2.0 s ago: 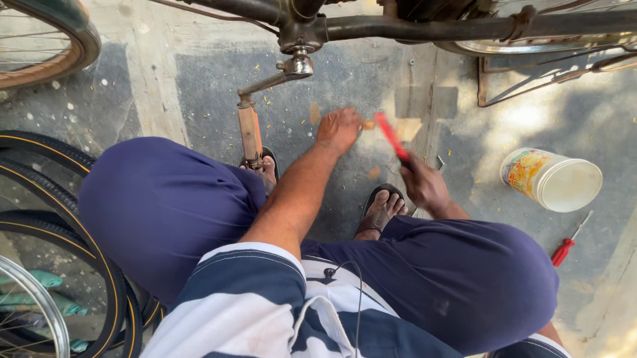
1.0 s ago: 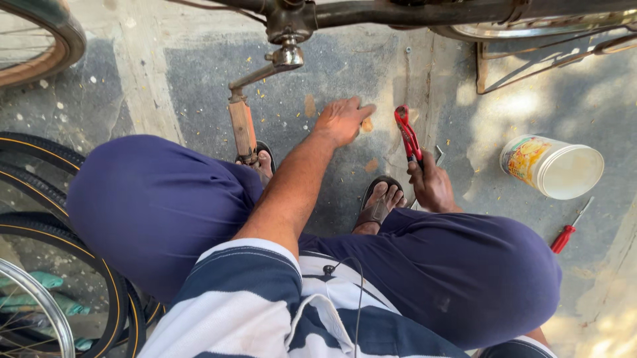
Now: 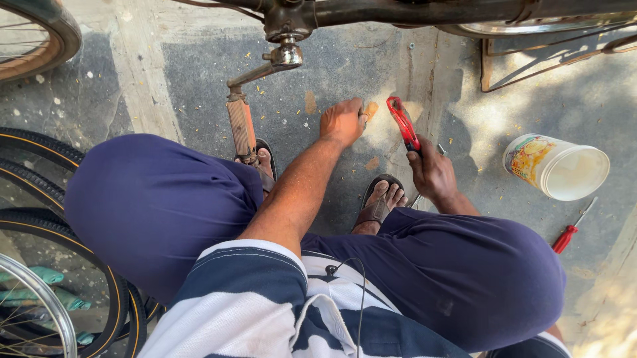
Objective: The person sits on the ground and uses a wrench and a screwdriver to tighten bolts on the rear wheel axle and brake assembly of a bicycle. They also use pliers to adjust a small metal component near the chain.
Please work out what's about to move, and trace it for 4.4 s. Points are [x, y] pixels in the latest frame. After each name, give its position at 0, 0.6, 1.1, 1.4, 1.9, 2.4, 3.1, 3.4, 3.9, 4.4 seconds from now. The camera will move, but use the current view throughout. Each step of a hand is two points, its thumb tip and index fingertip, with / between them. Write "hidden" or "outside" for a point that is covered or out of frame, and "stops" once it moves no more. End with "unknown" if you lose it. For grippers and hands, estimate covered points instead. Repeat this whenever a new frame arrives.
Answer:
red-handled pliers: [405, 126] [407, 123] [458, 157] [491, 203] [478, 231] stops
small metal clip: [366, 112] [364, 109] [356, 115] [351, 118] [414, 93] [442, 90] [351, 80] [314, 89] [393, 103] [524, 100]
small silver bolt: [441, 149] [441, 149] [441, 149] [441, 149] [454, 139] [472, 125] [400, 92] [413, 94] [447, 101] [522, 115]
left hand: [366, 118]/[358, 112] [364, 117]/[352, 108] [353, 123]/[357, 108] [349, 120]/[350, 108] [417, 98]/[424, 87] [437, 87]/[442, 79] [351, 78]/[354, 76] [318, 94]/[318, 85] [395, 101]/[402, 98] [521, 105]/[530, 90]
right hand: [408, 152]/[412, 136] [403, 142]/[412, 131] [438, 173]/[448, 167] [451, 207]/[470, 203] [410, 162]/[410, 159] [478, 139]/[487, 129] [399, 98]/[398, 88] [356, 66]/[358, 65] [399, 108]/[395, 101] [536, 119]/[549, 103]

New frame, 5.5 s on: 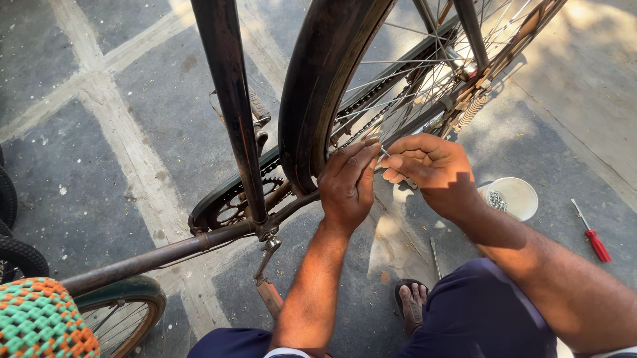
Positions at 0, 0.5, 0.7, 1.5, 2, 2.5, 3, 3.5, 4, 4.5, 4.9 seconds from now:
small metal clip: [379, 152] [380, 147] [382, 152] [388, 161] [391, 79] [415, 39] outside outside hidden hidden hidden
small silver bolt: [385, 153] [381, 151] [380, 158] [386, 175] [390, 90] [417, 48] outside outside hidden hidden hidden
left hand: [372, 157]/[375, 148] [370, 155]/[370, 134] [373, 158]/[376, 140] [384, 163]/[383, 159] [337, 105]/[334, 96] outside/[216, 17] outside outside outside outside outside
right hand: [394, 161]/[390, 153] [390, 157]/[387, 150] [388, 158]/[391, 150] [396, 172]/[399, 146] [396, 98]/[396, 70] [383, 67]/[372, 54] outside outside [375, 22]/outside outside [371, 0]/outside

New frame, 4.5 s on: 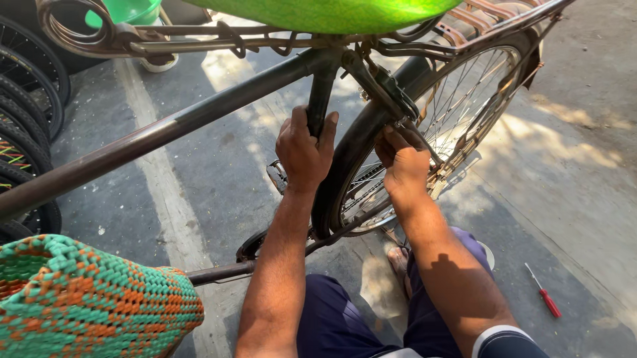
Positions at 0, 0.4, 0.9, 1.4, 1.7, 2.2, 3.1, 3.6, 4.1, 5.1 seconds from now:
left hand: [337, 114]/[317, 115] [337, 117]/[316, 119] [335, 117]/[314, 120] [333, 117]/[313, 119] [331, 119]/[311, 121] [325, 122]/[304, 120] [308, 121]/[286, 117] [307, 122]/[283, 116] [304, 124]/[281, 115] [307, 124]/[288, 120]
right hand: [390, 128]/[393, 122] [392, 130]/[394, 120] [392, 130]/[394, 116] [391, 147]/[382, 121] [389, 151]/[375, 119] [398, 126]/[380, 117] [395, 114]/[371, 106] [389, 112]/[367, 105] [393, 108]/[366, 103] [413, 112]/[372, 100]

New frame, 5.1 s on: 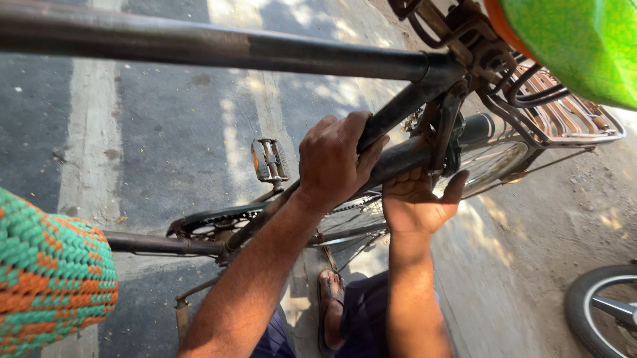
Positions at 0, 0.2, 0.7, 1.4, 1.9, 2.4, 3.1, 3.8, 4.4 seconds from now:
left hand: [385, 139]/[369, 124] [387, 140]/[369, 124] [389, 140]/[372, 117] [418, 167]/[413, 150] [438, 147]/[442, 136] [432, 140]/[430, 134] [434, 136]/[436, 130] [364, 216]/[368, 210] [438, 137]/[446, 127]
right hand: [472, 179]/[434, 143] [475, 176]/[438, 139] [479, 174]/[441, 135] [476, 176]/[440, 138] [485, 185]/[446, 149] [466, 207]/[443, 176] [484, 194]/[440, 201] [485, 192]/[442, 203] [483, 197]/[441, 202]

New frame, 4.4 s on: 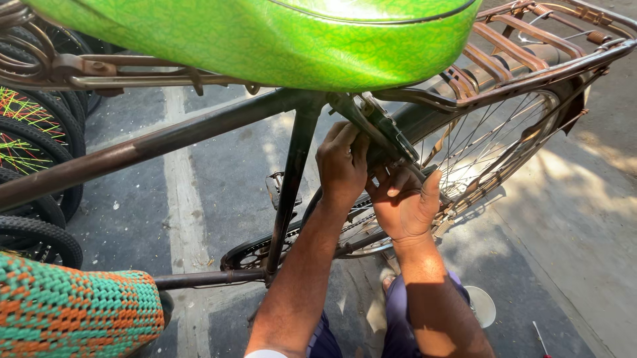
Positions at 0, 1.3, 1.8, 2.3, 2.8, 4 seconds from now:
left hand: [365, 131]/[366, 119] [369, 131]/[358, 124] [358, 133]/[358, 108] [365, 134]/[362, 111] [368, 132]/[369, 120] [371, 130]/[373, 121]

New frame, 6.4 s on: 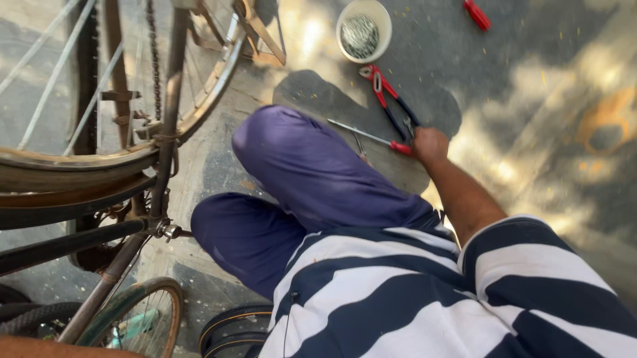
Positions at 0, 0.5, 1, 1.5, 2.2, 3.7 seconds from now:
long red-handled screwdriver: [378, 139] [369, 134] [402, 107] stops
small silver wrench: [360, 147] [360, 147] hidden hidden [193, 194] outside
right hand: [414, 138]/[416, 137] [372, 146]/[377, 145] [349, 125]/[349, 119] [320, 126]/[328, 131] [228, 181]/[211, 154] outside/[7, 223]

